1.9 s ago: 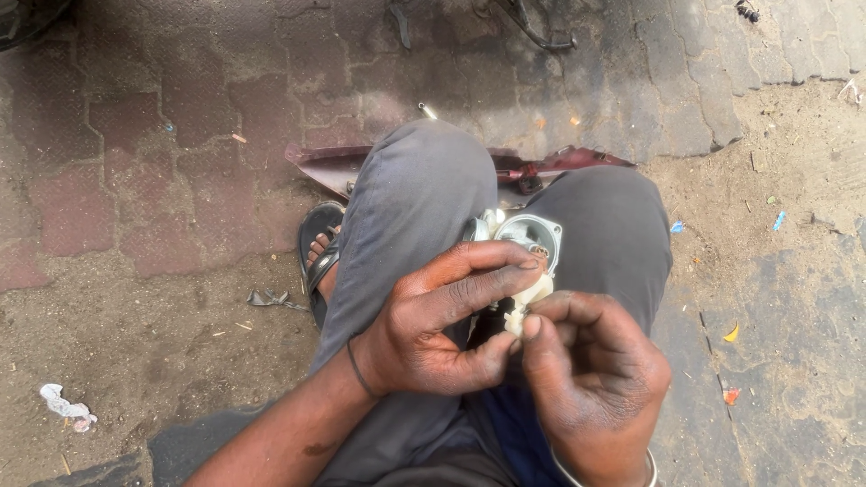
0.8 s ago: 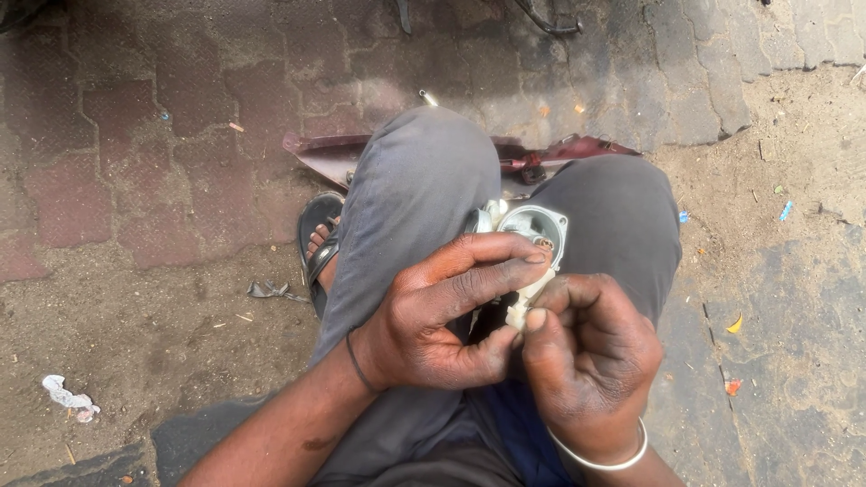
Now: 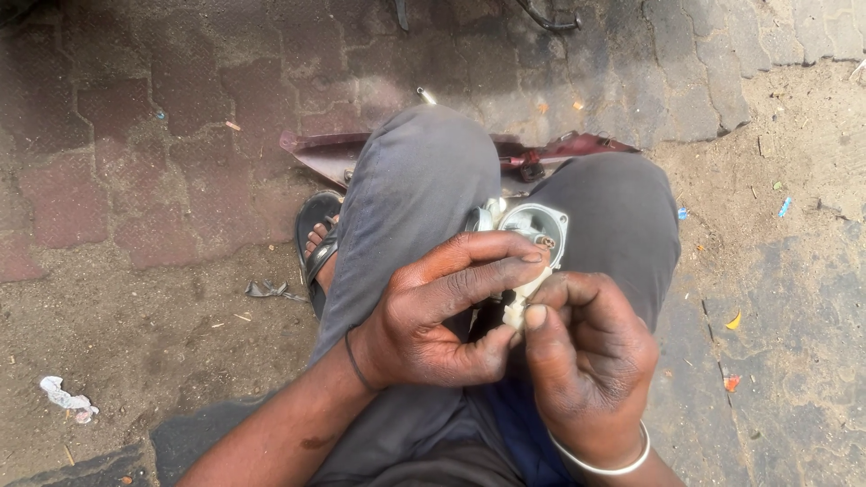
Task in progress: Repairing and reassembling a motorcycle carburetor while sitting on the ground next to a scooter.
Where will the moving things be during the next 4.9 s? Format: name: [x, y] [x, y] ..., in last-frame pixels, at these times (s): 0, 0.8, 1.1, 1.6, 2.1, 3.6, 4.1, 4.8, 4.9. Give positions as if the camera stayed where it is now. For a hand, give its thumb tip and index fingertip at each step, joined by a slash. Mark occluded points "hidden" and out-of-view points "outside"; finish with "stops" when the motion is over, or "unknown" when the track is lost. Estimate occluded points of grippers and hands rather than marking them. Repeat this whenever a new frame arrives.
white plastic carburetor float: [524, 292] [521, 293] [524, 294] [535, 303] [537, 303] [543, 298] [544, 303] stops
left hand: [514, 333]/[533, 270] [516, 335]/[533, 263] [517, 337]/[535, 265] [528, 348]/[540, 282] [528, 349]/[547, 280] [539, 348]/[553, 277] [539, 347]/[561, 281] stops
right hand: [537, 310]/[534, 301] [533, 309]/[531, 303] [536, 313]/[532, 308] [547, 324]/[552, 301] [545, 325]/[541, 310] [555, 318]/[543, 305] [550, 322]/[548, 313] stops

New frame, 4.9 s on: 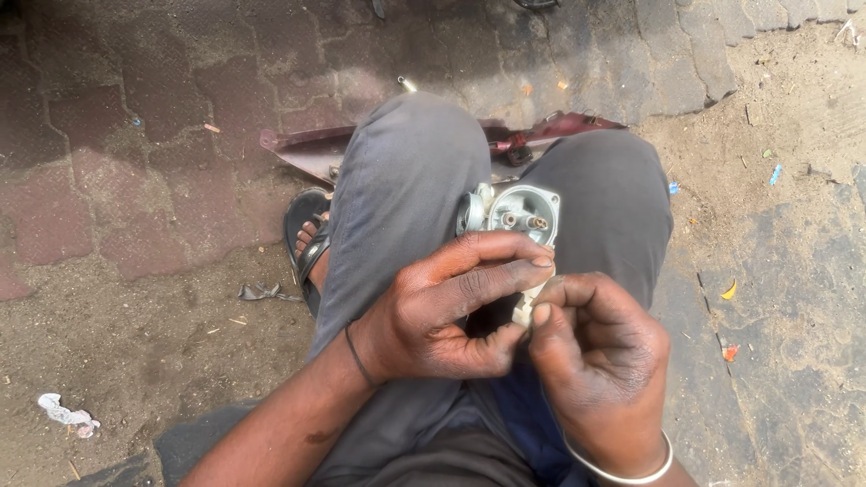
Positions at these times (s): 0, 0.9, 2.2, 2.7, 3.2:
white plastic carburetor float: [529, 294] [529, 297] [526, 289] [510, 284] [477, 275]
left hand: [528, 336]/[543, 271] [526, 340]/[541, 270] [515, 331]/[530, 258] [505, 308]/[508, 240] [461, 298]/[480, 241]
right hand: [536, 312]/[534, 302] [540, 310]/[527, 300] [565, 308]/[555, 295] unknown

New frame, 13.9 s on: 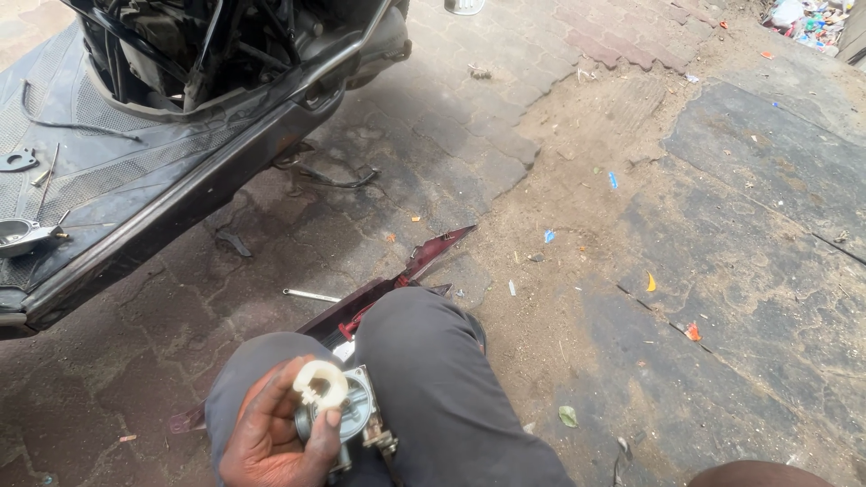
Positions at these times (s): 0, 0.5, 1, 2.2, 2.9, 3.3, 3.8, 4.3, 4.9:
white plastic carburetor float: [321, 387] [323, 382] [321, 383] [320, 407] [320, 411] [321, 410] [324, 409] [329, 405] [334, 402]
left hand: [327, 406]/[296, 366] [329, 406]/[297, 363] [329, 408]/[293, 364] [333, 442]/[306, 376] [332, 447]/[306, 381] [332, 445]/[306, 379] [337, 444]/[308, 379] [336, 444]/[311, 379] [341, 434]/[313, 378]

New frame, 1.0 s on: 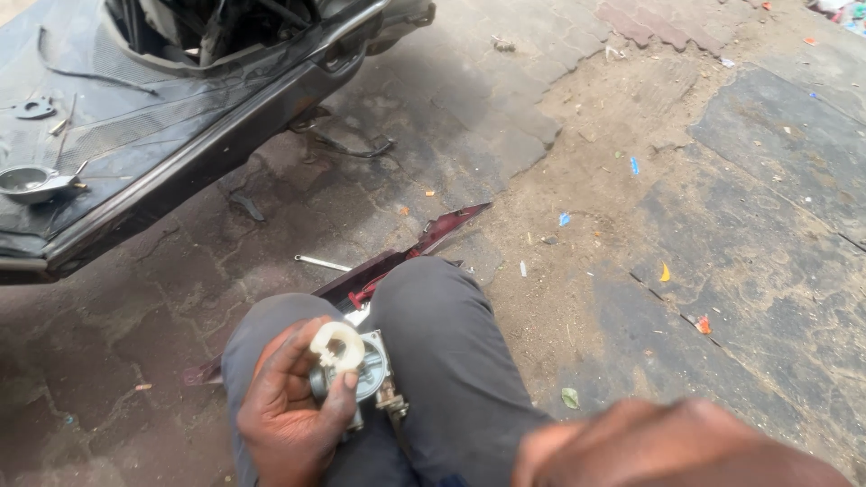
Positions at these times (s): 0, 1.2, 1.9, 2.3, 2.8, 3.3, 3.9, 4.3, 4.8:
white plastic carburetor float: [337, 348] [338, 370] [337, 373] [338, 373] [341, 372] [346, 368] [351, 366] [349, 368] [364, 364]
left hand: [344, 372]/[311, 327] [348, 404]/[325, 339] [347, 409]/[325, 343] [347, 407]/[325, 342] [352, 406]/[326, 342] [351, 407]/[330, 342] [357, 397]/[332, 341] [356, 402]/[333, 341] [364, 397]/[338, 346]

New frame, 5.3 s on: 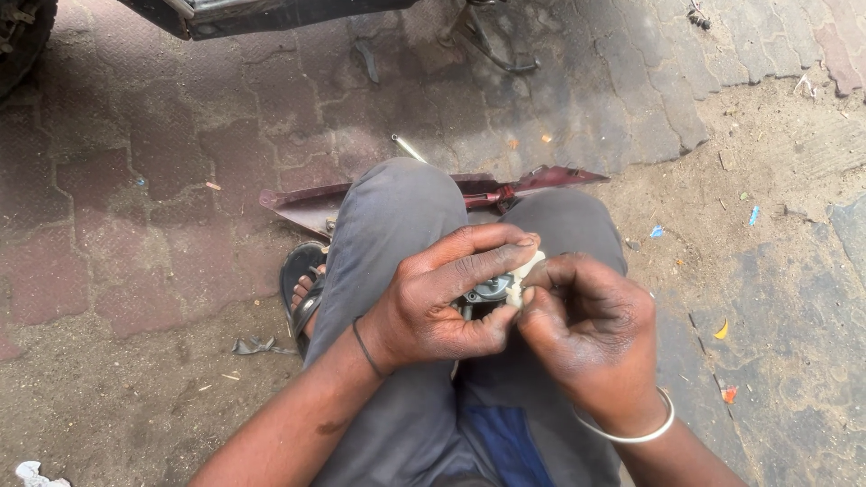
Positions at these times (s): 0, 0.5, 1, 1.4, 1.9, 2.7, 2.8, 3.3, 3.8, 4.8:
white plastic carburetor float: [522, 276] [523, 277] [528, 273] [530, 274] [531, 274] [535, 277] [534, 277] [533, 275] [534, 277] [535, 290]
left hand: [510, 308]/[530, 249] [516, 302]/[531, 249] [526, 314]/[521, 252] [532, 318]/[526, 258] [534, 312]/[528, 261] [540, 318]/[529, 262] [541, 317]/[528, 259] [542, 318]/[530, 260] [532, 315]/[528, 249] [533, 319]/[538, 278]
right hand: [530, 299]/[528, 290] [532, 295]/[533, 290] [521, 329]/[541, 299] [518, 319]/[532, 299] [522, 316]/[534, 300] [522, 320]/[539, 306] [522, 319]/[538, 305] [521, 315]/[535, 305] [572, 322]/[585, 290] [547, 312]/[540, 292]

